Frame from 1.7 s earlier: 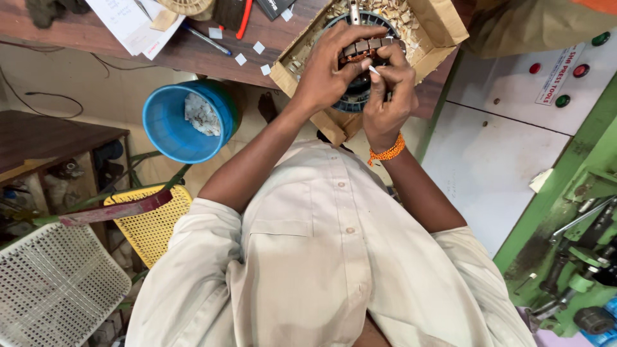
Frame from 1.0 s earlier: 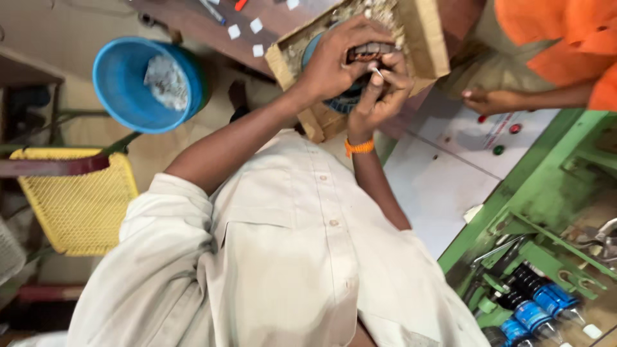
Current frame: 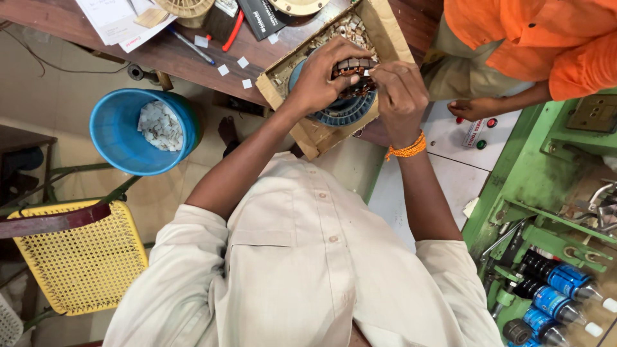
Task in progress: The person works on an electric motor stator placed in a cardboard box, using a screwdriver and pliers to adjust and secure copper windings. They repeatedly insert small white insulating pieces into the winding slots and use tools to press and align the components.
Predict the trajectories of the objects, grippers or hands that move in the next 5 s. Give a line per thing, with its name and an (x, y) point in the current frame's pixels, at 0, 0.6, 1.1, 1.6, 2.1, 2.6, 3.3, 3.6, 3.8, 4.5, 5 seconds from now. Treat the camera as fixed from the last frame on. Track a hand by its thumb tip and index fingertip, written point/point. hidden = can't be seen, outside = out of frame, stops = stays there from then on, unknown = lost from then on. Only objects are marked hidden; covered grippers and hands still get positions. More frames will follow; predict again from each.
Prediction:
copper-wound motor stator: (354, 73) (355, 76) (353, 75) (353, 73) (348, 73) (353, 80) (372, 77) (369, 80) (371, 93) (347, 104) (348, 108)
small white insulating piece: (367, 72) (372, 70) (367, 71) (362, 69) (365, 67) (363, 72) (364, 79) (364, 82) (365, 100) (354, 122) (353, 123)
left hand: (356, 80)/(367, 55) (358, 82)/(368, 56) (357, 82)/(367, 57) (358, 82)/(368, 56) (354, 69)/(360, 53) (354, 78)/(361, 62) (363, 79)/(367, 59) (362, 89)/(371, 67) (355, 109)/(368, 83) (352, 126)/(350, 101) (354, 126)/(346, 102)
right hand: (376, 71)/(376, 70) (378, 67)/(380, 66) (379, 72)/(375, 65) (372, 74)/(374, 70) (370, 69)/(374, 61) (373, 75)/(373, 70) (370, 77)/(363, 69) (366, 79)/(372, 75) (360, 103)/(389, 85) (353, 124)/(363, 100) (352, 123)/(366, 97)

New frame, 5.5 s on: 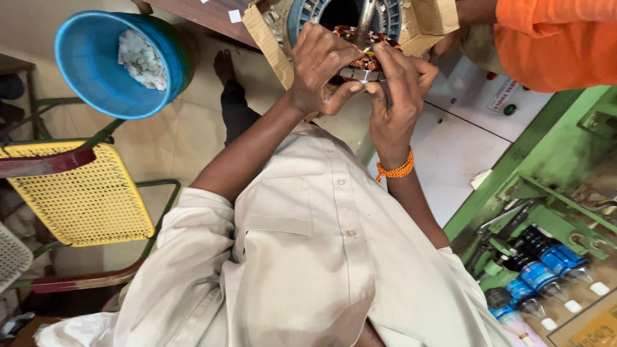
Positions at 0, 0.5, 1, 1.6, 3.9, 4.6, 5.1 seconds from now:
copper-wound motor stator: (362, 58) (366, 50) (318, 27) outside (342, 53) (342, 47) (343, 42)
small white insulating piece: (364, 82) (370, 62) hidden hidden (348, 66) (349, 55) (351, 49)
left hand: (365, 87)/(357, 54) (367, 76)/(358, 44) (316, 5)/outside outside (340, 78)/(341, 52) (343, 75)/(336, 43) (341, 68)/(336, 36)
right hand: (364, 84)/(377, 48) (369, 77)/(385, 42) (391, 71)/(388, 64) (422, 55)/(420, 51) outside (437, 67)/(441, 48) (430, 61)/(435, 50)

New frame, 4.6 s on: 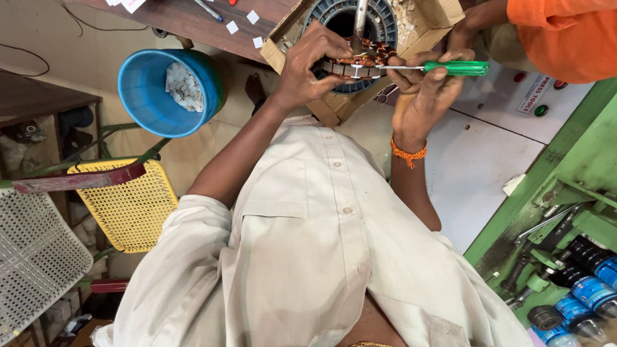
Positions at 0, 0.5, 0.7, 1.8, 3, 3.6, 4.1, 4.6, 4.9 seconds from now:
copper-wound motor stator: (357, 61) (357, 57) (359, 56) (358, 38) (365, 34) (359, 33) (365, 33) (363, 32) (370, 32)
green-handled screwdriver: (430, 67) (426, 67) (421, 65) (405, 21) (522, 50) (431, 23) (425, 37) (405, 31) outside
left hand: (353, 85)/(344, 56) (351, 78)/(344, 50) (357, 77)/(356, 43) (368, 61)/(374, 27) (359, 35)/outside (359, 35)/outside (371, 34)/(381, 0) (372, 32)/outside (375, 32)/outside
right hand: (441, 70)/(447, 53) (432, 65)/(440, 55) (417, 65)/(429, 54) (379, 31)/(388, 21) (467, 43)/(495, 29) (403, 20)/(420, 11) (396, 25)/(408, 20) (387, 22)/(392, 17) outside

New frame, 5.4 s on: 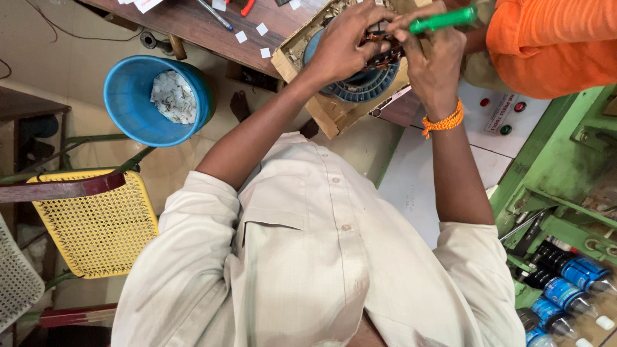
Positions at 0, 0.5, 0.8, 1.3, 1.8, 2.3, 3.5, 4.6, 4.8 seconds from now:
green-handled screwdriver: (422, 25) (419, 35) (495, 48) (404, 114) (407, 125) (414, 81) hidden hidden hidden
small white insulating piece: (241, 37) (241, 37) (241, 37) (243, 45) (246, 52) (248, 59) (244, 57) (339, 52) (340, 48)
metal scissors: (391, 100) (391, 100) (391, 100) (391, 100) (391, 100) (391, 100) (389, 108) (346, 90) (346, 85)
left hand: (386, 45)/(391, 18) (388, 42)/(393, 12) (331, 47)/(326, 16) unknown
right hand: (396, 25)/(407, 23) (392, 29)/(400, 26) (454, 58)/(461, 58) (405, 126)/(406, 121) (407, 143)/(411, 133) (414, 96)/(418, 93) (372, 125)/(379, 121) (328, 145)/(326, 118) (332, 141)/(330, 114)

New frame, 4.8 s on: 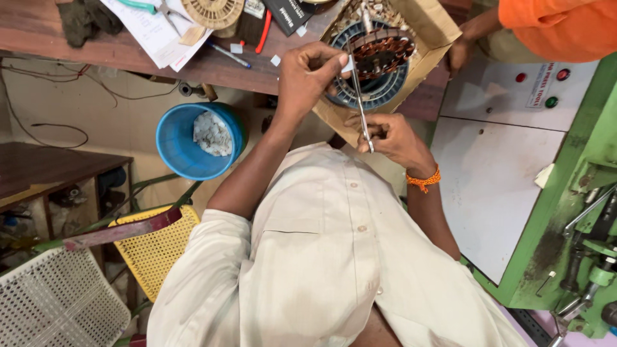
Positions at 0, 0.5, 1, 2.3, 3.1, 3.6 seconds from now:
small white insulating piece: (347, 64) (350, 50) (355, 61) (344, 56) (283, 141) (250, 160)
metal scissors: (359, 96) (384, 82) (371, 88) (449, 91) (396, 115) hidden
left hand: (344, 57)/(346, 60) (343, 55)/(344, 54) (350, 59)/(351, 51) (339, 60)/(337, 54) (287, 136)/(283, 134) (271, 151)/(262, 141)
right hand: (355, 150)/(350, 124) (365, 131)/(361, 115) (366, 150)/(353, 120) (412, 122)/(409, 110) (463, 94)/(457, 86) (284, 142)/(283, 135)

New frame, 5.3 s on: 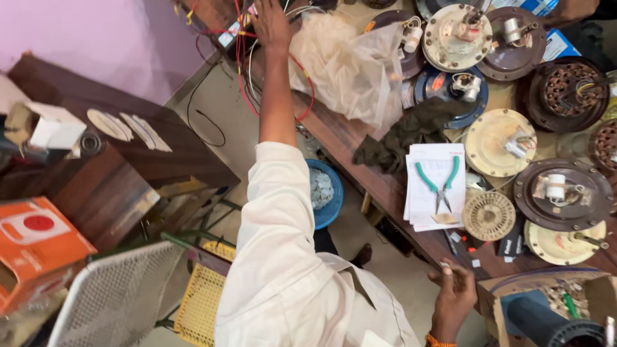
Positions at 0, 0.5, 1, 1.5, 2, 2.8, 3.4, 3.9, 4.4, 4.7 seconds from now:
small white insulating piece: (444, 265) (418, 253) (423, 247) (418, 258) (430, 287) (439, 337) outside outside outside outside
right hand: (448, 270)/(449, 268) (422, 256)/(422, 253) (426, 251)/(425, 248) (421, 261)/(420, 258) (430, 291)/(429, 287) (437, 337)/(438, 333) outside outside outside outside

